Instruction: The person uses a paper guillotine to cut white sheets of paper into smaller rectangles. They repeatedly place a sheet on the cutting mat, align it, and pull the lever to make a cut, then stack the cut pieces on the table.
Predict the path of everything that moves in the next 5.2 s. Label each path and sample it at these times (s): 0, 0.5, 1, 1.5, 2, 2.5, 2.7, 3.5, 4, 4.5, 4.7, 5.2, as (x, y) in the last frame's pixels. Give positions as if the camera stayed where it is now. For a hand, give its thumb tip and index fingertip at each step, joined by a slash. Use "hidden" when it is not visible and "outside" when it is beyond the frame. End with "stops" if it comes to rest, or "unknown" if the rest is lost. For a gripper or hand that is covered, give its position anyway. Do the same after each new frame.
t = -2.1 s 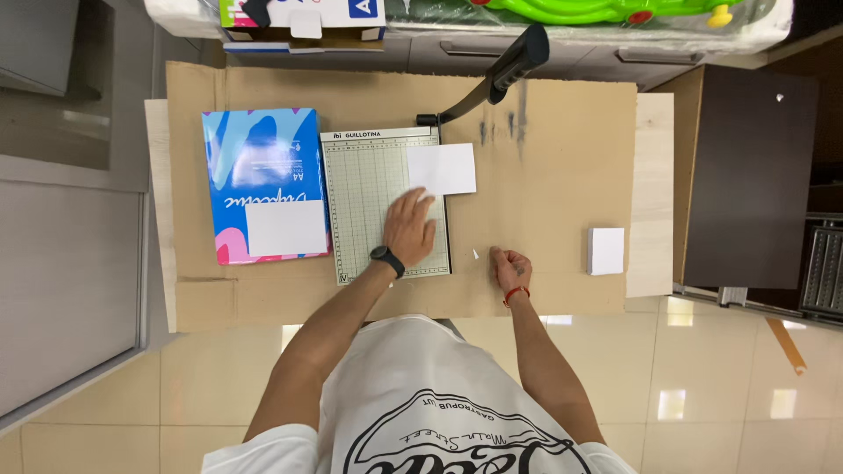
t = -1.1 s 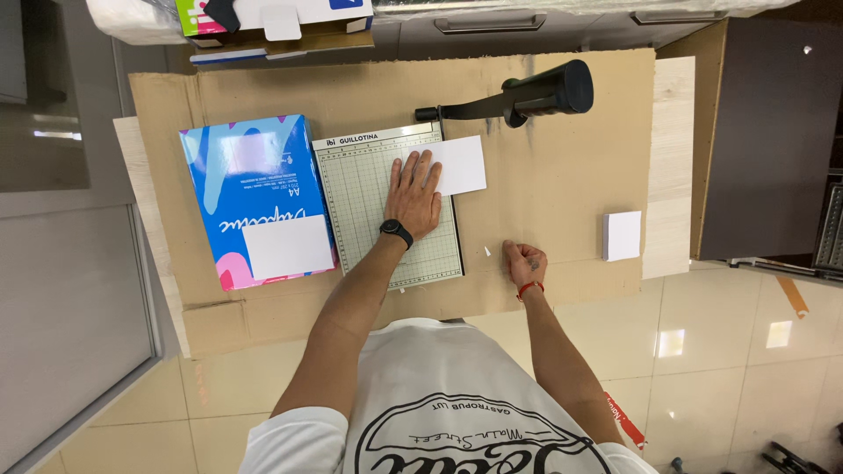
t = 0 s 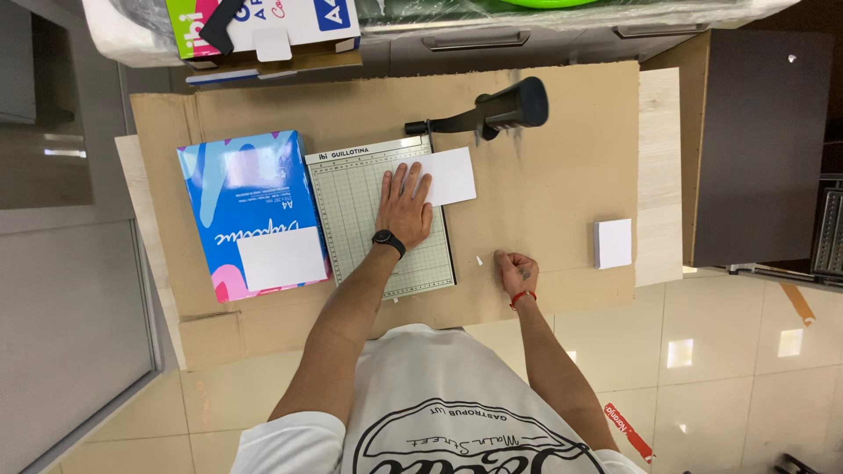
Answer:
black guillotine lever: (485, 116) (485, 116) (478, 196) (453, 243) (454, 246) (470, 107) (467, 92) stops
white paper sheet: (439, 178) (441, 177) (439, 176) (441, 176) (449, 179) (446, 179) (447, 177) (447, 175) (477, 212) (530, 318) (528, 305) (524, 279)
left hand: (431, 202)/(431, 175) (433, 198)/(429, 171) (433, 196)/(431, 168) (433, 197)/(431, 172) (436, 198)/(434, 171) (438, 195)/(435, 171) (438, 196)/(435, 170) (443, 183)/(445, 151) (471, 218)/(476, 191) (519, 324)/(534, 298) (515, 303)/(521, 280) (506, 276)/(516, 269)
right hand: (499, 252)/(500, 268) (501, 209)/(505, 222) (477, 203)/(467, 189) (457, 299)/(465, 318) (462, 299)/(460, 326) (554, 120)/(472, 120) (496, 141)/(479, 140) (454, 190)/(454, 188) (512, 306)/(511, 320) (528, 322)/(525, 323) (533, 313)/(531, 315) (538, 283)/(538, 272)

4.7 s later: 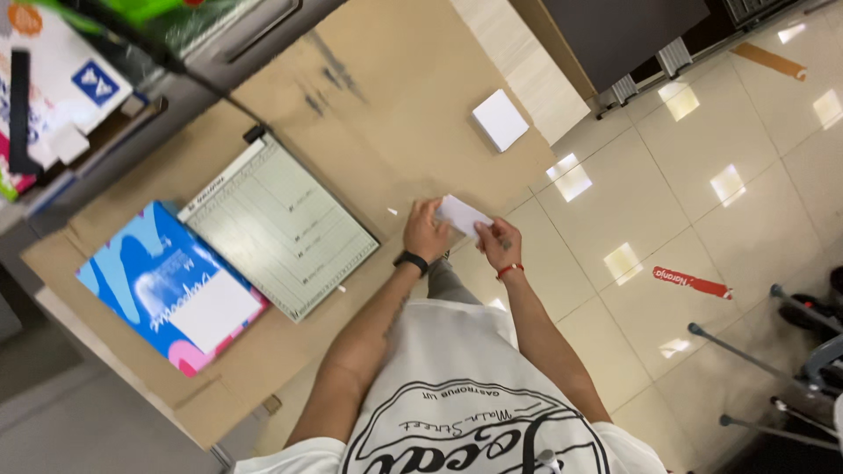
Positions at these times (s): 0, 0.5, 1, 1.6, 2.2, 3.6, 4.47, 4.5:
white paper sheet: (464, 217) (444, 197) (457, 186) (519, 105) (511, 111) hidden hidden hidden
white paper sheet: (213, 312) (213, 312) (213, 312) (213, 312) (213, 312) (216, 311) (194, 329) (184, 329)
left hand: (449, 223)/(441, 199) (428, 205)/(432, 192) (436, 194)/(439, 187) (500, 96)/(501, 77) (473, 160)/(468, 142) (212, 371)/(190, 362) (204, 364)/(171, 363) (202, 364)/(169, 363)
right hand: (478, 222)/(478, 224) (460, 192)/(453, 182) (468, 179)/(465, 176) (526, 121)/(529, 131) (531, 197)/(536, 206) (254, 314)/(232, 306) (220, 309)/(213, 305) (208, 307)/(205, 306)

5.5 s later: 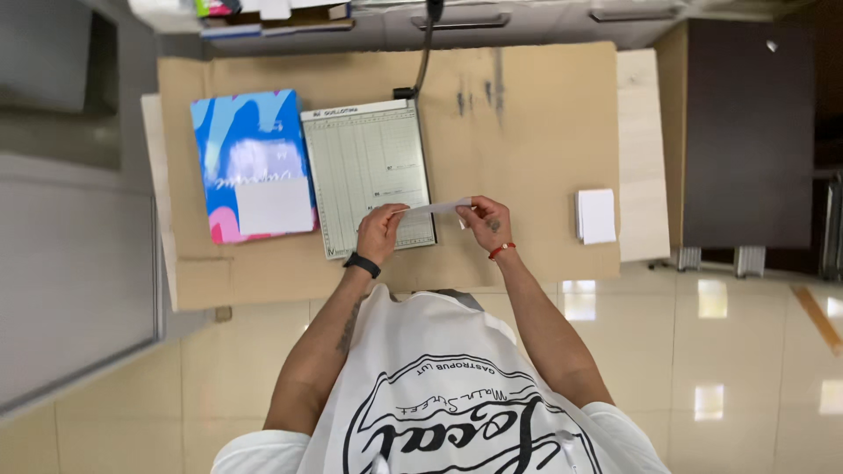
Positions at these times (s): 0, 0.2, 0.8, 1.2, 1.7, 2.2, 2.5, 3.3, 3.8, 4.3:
black guillotine lever: (431, 26) (431, 26) (431, 26) (431, 26) (431, 26) (431, 26) (431, 26) (431, 26) (431, 26) outside
white paper sheet: (436, 207) (421, 201) (422, 191) (423, 193) (425, 173) (423, 135) (425, 131) (424, 132) (424, 120) (422, 119)
left hand: (400, 210)/(410, 205) (389, 208)/(399, 199) (393, 200)/(398, 192) (391, 196)/(398, 193) (382, 182)/(368, 164) (411, 148)/(414, 129) (415, 146)/(415, 126) (417, 148)/(415, 127) (420, 142)/(418, 118) (416, 138)/(413, 114)
right hand: (456, 208)/(458, 200) (445, 198)/(445, 191) (441, 197)/(440, 191) (445, 196)/(445, 192) (455, 186)/(454, 186) (451, 153)/(451, 153) (455, 151)/(455, 151) (456, 148)/(456, 152) (485, 136)/(474, 146) outside

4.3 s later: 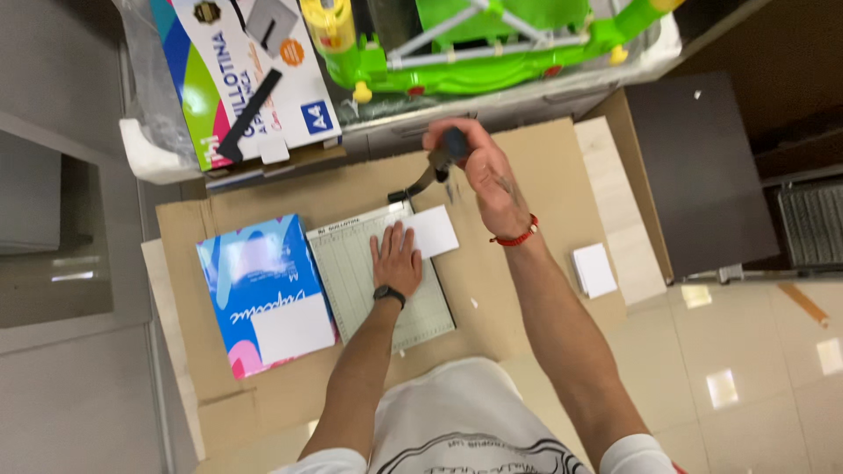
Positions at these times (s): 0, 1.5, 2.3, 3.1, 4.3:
black guillotine lever: (436, 165) (444, 192) stops
left hand: (419, 248)/(412, 226) (422, 247)/(413, 227) (423, 258)/(413, 235) (393, 366)/(378, 347) (300, 400)/(290, 391)
right hand: (482, 145)/(431, 126) (441, 238)/(432, 241) (464, 268)/(469, 276) (415, 335)/(418, 325) (320, 358)/(305, 341)

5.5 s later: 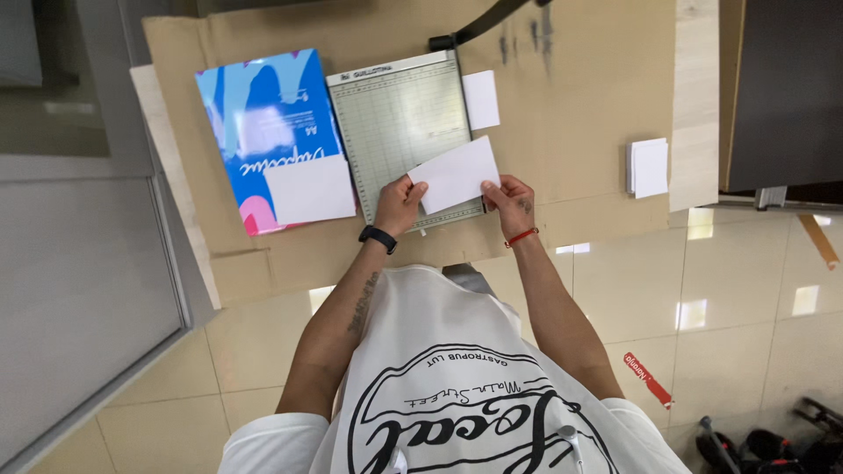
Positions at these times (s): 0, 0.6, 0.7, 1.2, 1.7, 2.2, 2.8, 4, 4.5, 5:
black guillotine lever: (498, 13) (498, 13) (498, 13) (498, 13) (498, 13) (498, 13) (587, 16) (499, 158) outside outside
white paper sheet: (454, 174) (476, 98) (474, 97) (475, 94) (478, 98) (484, 92) (488, 90) (494, 79) (491, 74) (476, 82)
left hand: (422, 183)/(423, 190) (467, 115)/(472, 86) (466, 117)/(469, 90) (468, 115)/(470, 88) (472, 118)/(474, 89) (478, 115)/(480, 84) (481, 112)/(482, 80) (481, 99)/(477, 73) (486, 94)/(483, 63) (475, 103)/(474, 73)
right hand: (481, 181)/(484, 181) (496, 114)/(499, 113) (495, 111)/(498, 110) (496, 108)/(499, 108) (499, 112)/(502, 112) (512, 129)/(507, 143) (585, 35)/(590, 3) (507, 212)/(512, 224) outside/(618, 26) (479, 114)/(477, 109)

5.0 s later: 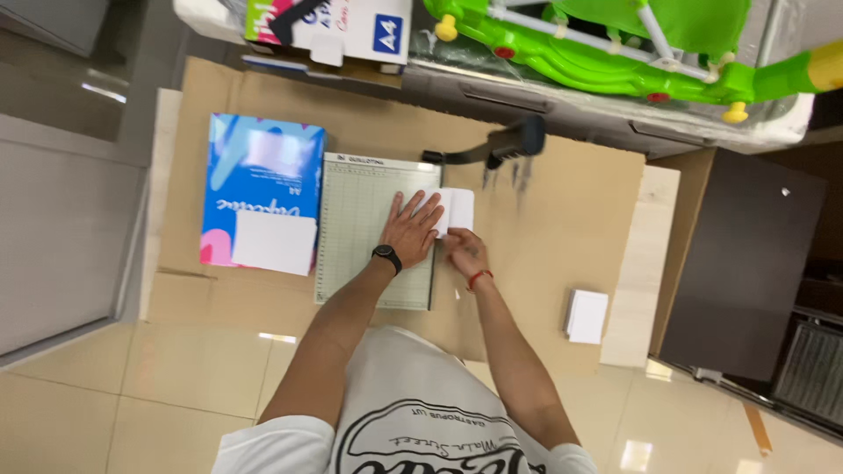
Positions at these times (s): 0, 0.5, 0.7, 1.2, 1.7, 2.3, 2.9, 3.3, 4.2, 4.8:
white paper sheet: (448, 211) (458, 210) (462, 214) (529, 328) (519, 340) (520, 314) (517, 305) (519, 305) (589, 325) hidden
stack of small white paper pieces: (586, 316) (586, 316) (586, 316) (586, 316) (586, 316) (586, 316) (586, 316) (586, 316) (590, 328) (586, 385)
left hand: (439, 230)/(446, 205) (455, 223)/(463, 192) (454, 224)/(462, 182) (513, 330)/(524, 300) (513, 331)/(510, 308) (505, 307)/(512, 304) (508, 305)/(514, 294) (508, 299)/(516, 297) (587, 320)/(594, 300) (585, 385)/(588, 359)
right hand: (444, 236)/(446, 229) (472, 230)/(477, 234) (493, 282)/(491, 283) (505, 364)/(505, 362) (513, 356)/(512, 360) (530, 320)/(527, 310) (525, 311)/(525, 301) (530, 311)/(528, 305) (602, 363)/(587, 370) (587, 380)/(590, 379)

